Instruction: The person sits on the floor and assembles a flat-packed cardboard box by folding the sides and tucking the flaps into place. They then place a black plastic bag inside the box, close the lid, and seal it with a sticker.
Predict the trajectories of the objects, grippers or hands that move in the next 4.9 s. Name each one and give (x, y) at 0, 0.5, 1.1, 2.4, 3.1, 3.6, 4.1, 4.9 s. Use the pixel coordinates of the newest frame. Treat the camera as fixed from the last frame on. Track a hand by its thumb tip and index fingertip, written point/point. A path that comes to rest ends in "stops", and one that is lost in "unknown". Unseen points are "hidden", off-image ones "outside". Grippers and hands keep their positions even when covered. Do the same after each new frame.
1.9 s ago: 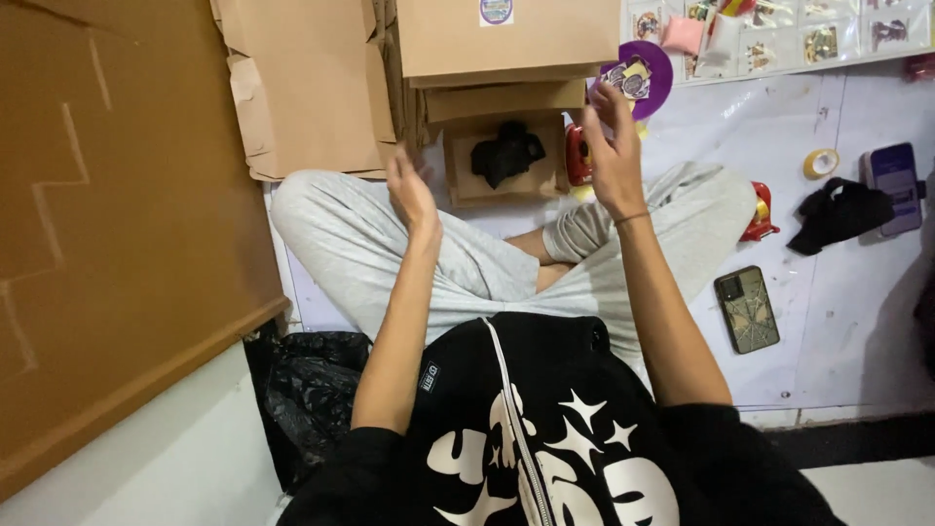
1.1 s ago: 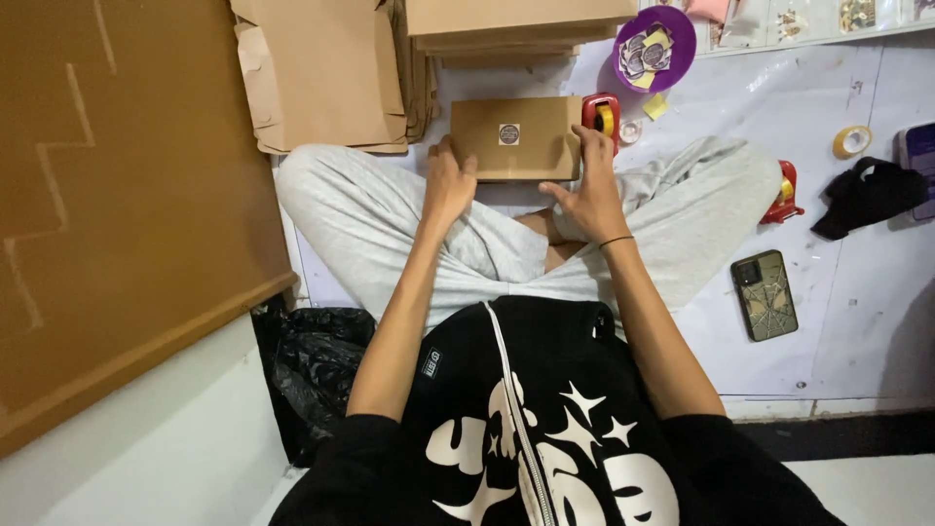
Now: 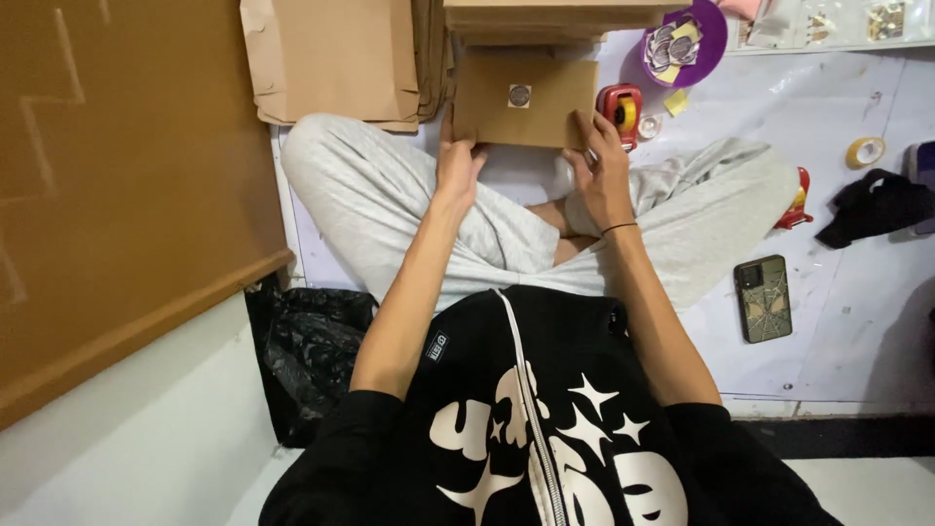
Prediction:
brown cardboard box with round sticker: (523, 101) (516, 102) (511, 98) (532, 90) (541, 92) (540, 81) (536, 67) (536, 67)
left hand: (476, 131)/(448, 97) (496, 129)/(531, 142) (500, 145)/(473, 159) (452, 123)/(471, 116) (475, 120)/(466, 109) (467, 131)/(467, 105) (592, 126)/(608, 88) (605, 105)/(633, 76)
right hand: (560, 151)/(574, 108) (556, 155)/(568, 119) (556, 157)/(564, 118) (491, 137)/(481, 115) (504, 138)/(490, 116) (580, 138)/(590, 105) (640, 125)/(642, 114) (614, 125)/(618, 131)

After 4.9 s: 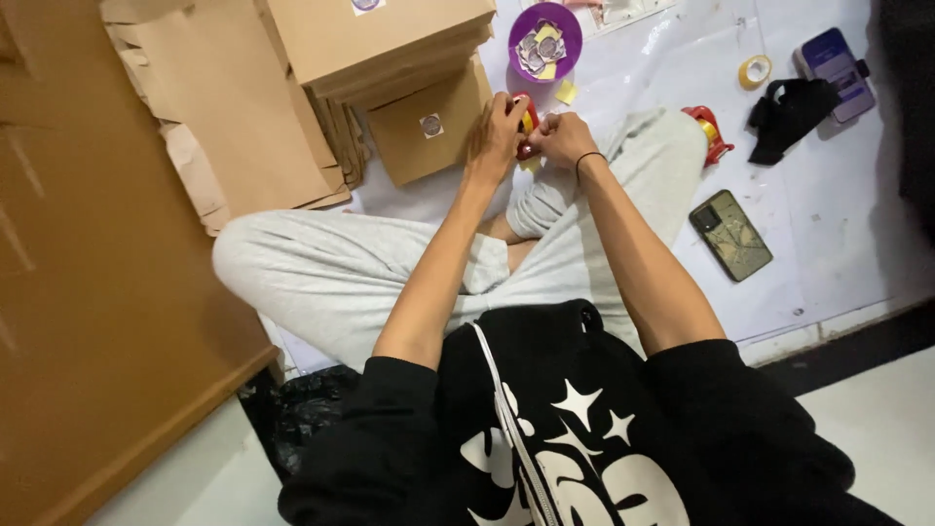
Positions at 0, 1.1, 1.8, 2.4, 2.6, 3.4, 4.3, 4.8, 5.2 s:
brown cardboard box with round sticker: (428, 127) (428, 127) (428, 127) (428, 127) (428, 127) (428, 127) (422, 151) (383, 203) (269, 19)
left hand: (514, 130)/(526, 99) (510, 130)/(523, 97) (514, 129)/(520, 100) (529, 136)/(516, 89) (529, 139)/(508, 81) (531, 143)/(503, 82) (409, 179)/(392, 174) (353, 252)/(307, 217) (217, 158)/(150, 72)
right hand: (535, 142)/(541, 145) (530, 151)/(536, 155) (530, 157)/(533, 160) (535, 154)/(543, 159) (533, 151)/(546, 152) (543, 167)/(552, 154) (473, 181)/(474, 139) (489, 207)/(527, 143) (680, 48)/(682, 13)

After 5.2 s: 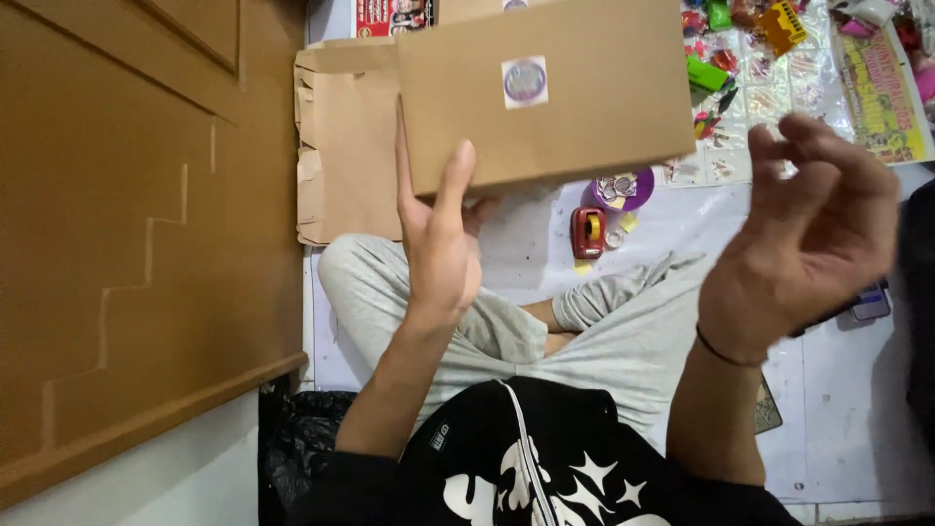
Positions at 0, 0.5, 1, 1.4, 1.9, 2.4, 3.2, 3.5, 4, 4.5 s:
brown cardboard box with round sticker: (544, 91) (554, 100) (549, 102) (544, 102) (549, 105) (547, 106) (578, 132) (563, 165) (493, 32) outside
left hand: (466, 158)/(420, 100) (470, 155)/(433, 99) (466, 159)/(429, 106) (463, 158)/(427, 107) (468, 169)/(433, 116) (469, 174)/(436, 122) (495, 189)/(457, 156) (479, 224)/(433, 184) (398, 86)/(380, 43) (453, 7)/outside
right hand: (814, 161)/(817, 144) (607, 238)/(603, 235) (576, 225)/(579, 214) (568, 202)/(634, 197) (557, 190)/(626, 183) (561, 189)/(622, 159) (568, 215)/(611, 204) (658, 241)/(692, 200) (598, 106)/(601, 46) (601, 28)/outside

